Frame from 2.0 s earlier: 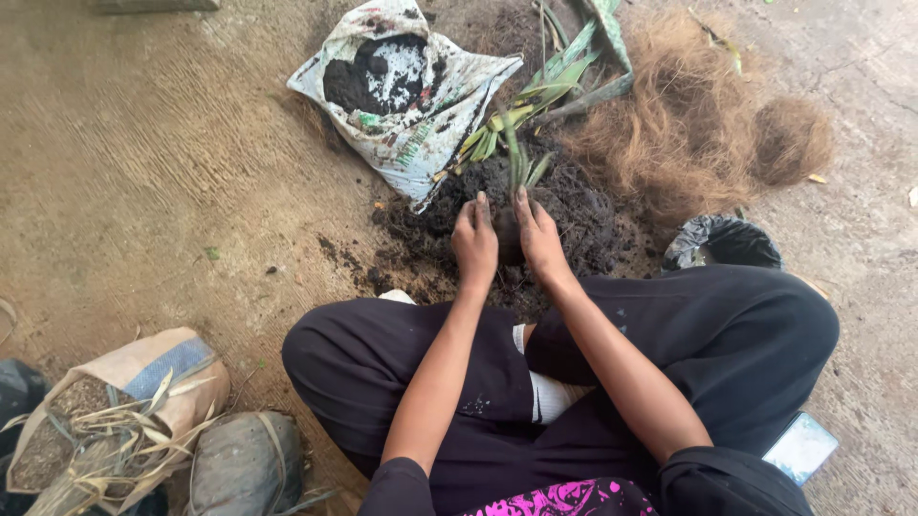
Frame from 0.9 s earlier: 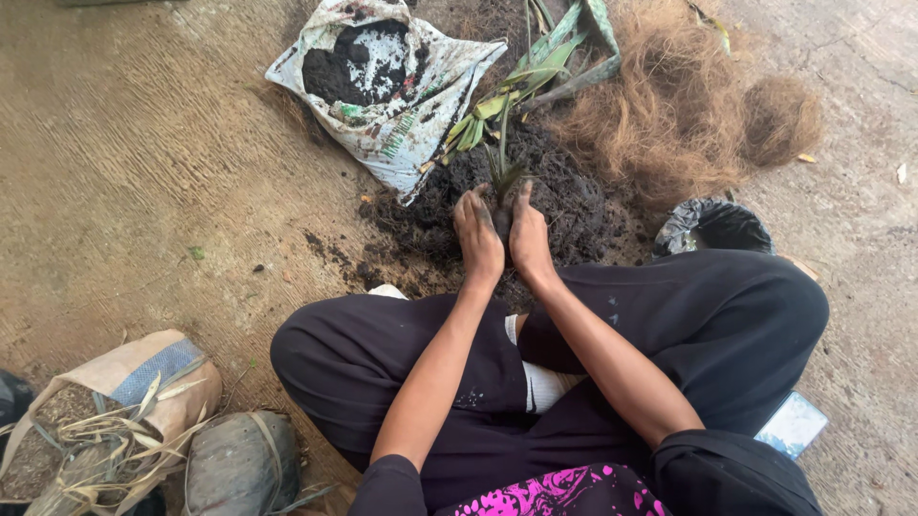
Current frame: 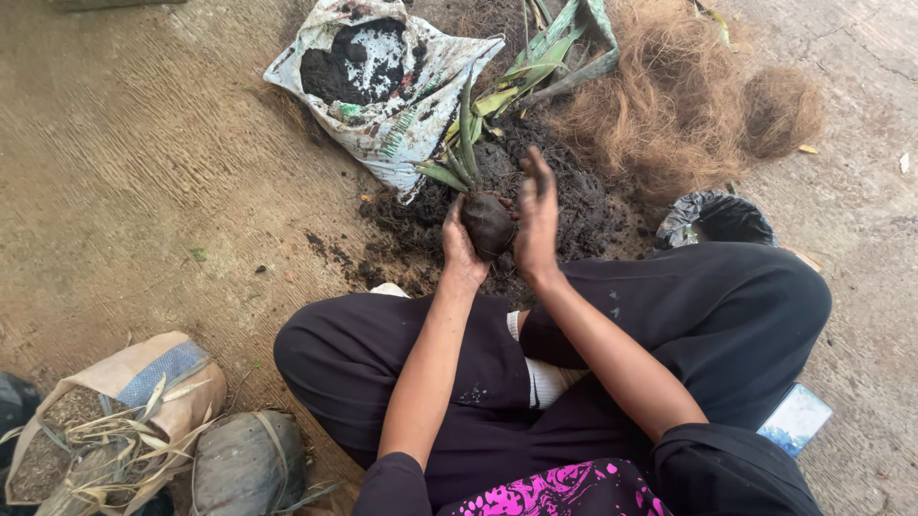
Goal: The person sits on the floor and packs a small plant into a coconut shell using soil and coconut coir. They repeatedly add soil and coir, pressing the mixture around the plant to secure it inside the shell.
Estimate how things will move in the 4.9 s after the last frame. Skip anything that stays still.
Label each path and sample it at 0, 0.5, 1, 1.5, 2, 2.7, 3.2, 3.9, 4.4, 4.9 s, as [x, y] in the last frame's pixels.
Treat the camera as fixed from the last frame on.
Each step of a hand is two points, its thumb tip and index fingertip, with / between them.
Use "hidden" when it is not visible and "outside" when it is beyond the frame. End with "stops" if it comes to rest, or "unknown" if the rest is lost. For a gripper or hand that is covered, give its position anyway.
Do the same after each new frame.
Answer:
left hand: [459, 198]/[487, 193] [470, 199]/[491, 198] [466, 196]/[488, 190] [446, 183]/[471, 167] [470, 193]/[489, 193] [450, 189]/[480, 182] [456, 197]/[473, 187] [449, 193]/[471, 181] stops
right hand: [520, 184]/[530, 144] [475, 227]/[465, 216] [480, 217]/[476, 193] [526, 180]/[498, 181] [481, 213]/[475, 190] [514, 186]/[526, 155] [481, 215]/[489, 175] [487, 200]/[477, 176] [485, 207]/[480, 176] [486, 213]/[481, 173]

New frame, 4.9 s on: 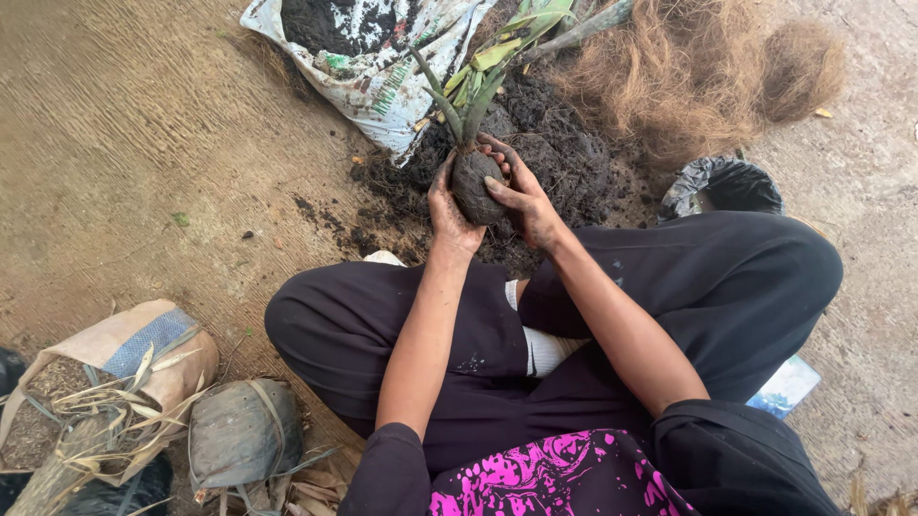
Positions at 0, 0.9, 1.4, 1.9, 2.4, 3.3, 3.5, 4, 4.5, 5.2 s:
small green plant with dark soil ball: [476, 178] [483, 177] [488, 176] [487, 175] [497, 173] [487, 182] [495, 170] [484, 185] [478, 171] [488, 179]
left hand: [448, 157]/[477, 144] [460, 161]/[481, 152] [462, 159]/[493, 155] [474, 150]/[491, 144] [460, 157]/[499, 143] [461, 163]/[485, 138] [461, 154]/[471, 136] [455, 169]/[488, 156] [443, 155]/[467, 146] [456, 167]/[483, 150]
right hand: [488, 183]/[483, 138] [475, 196]/[487, 150] [491, 185]/[506, 145] [494, 170]/[501, 152] [500, 177]/[515, 137] [494, 181]/[505, 136] [506, 163]/[514, 130] [465, 199]/[463, 166] [495, 178]/[515, 136] [489, 187]/[525, 138]

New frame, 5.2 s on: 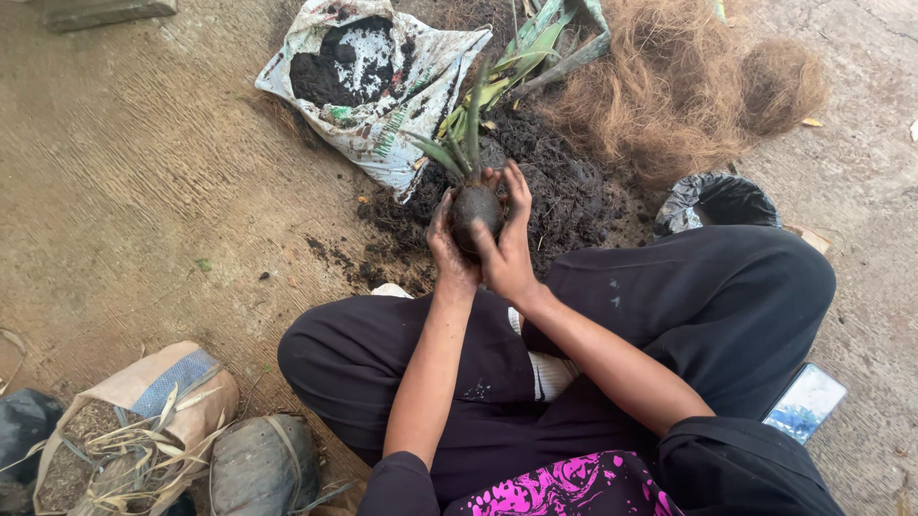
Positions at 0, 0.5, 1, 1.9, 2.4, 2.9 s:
left hand: [445, 199]/[470, 181] [457, 202]/[468, 193] [454, 208]/[477, 184] [436, 184]/[471, 175] [462, 195]/[494, 179] [449, 199]/[479, 183]
right hand: [474, 215]/[504, 168] [466, 220]/[493, 181] [469, 218]/[500, 175] [478, 209]/[494, 167] [478, 213]/[470, 198] [468, 214]/[475, 182]

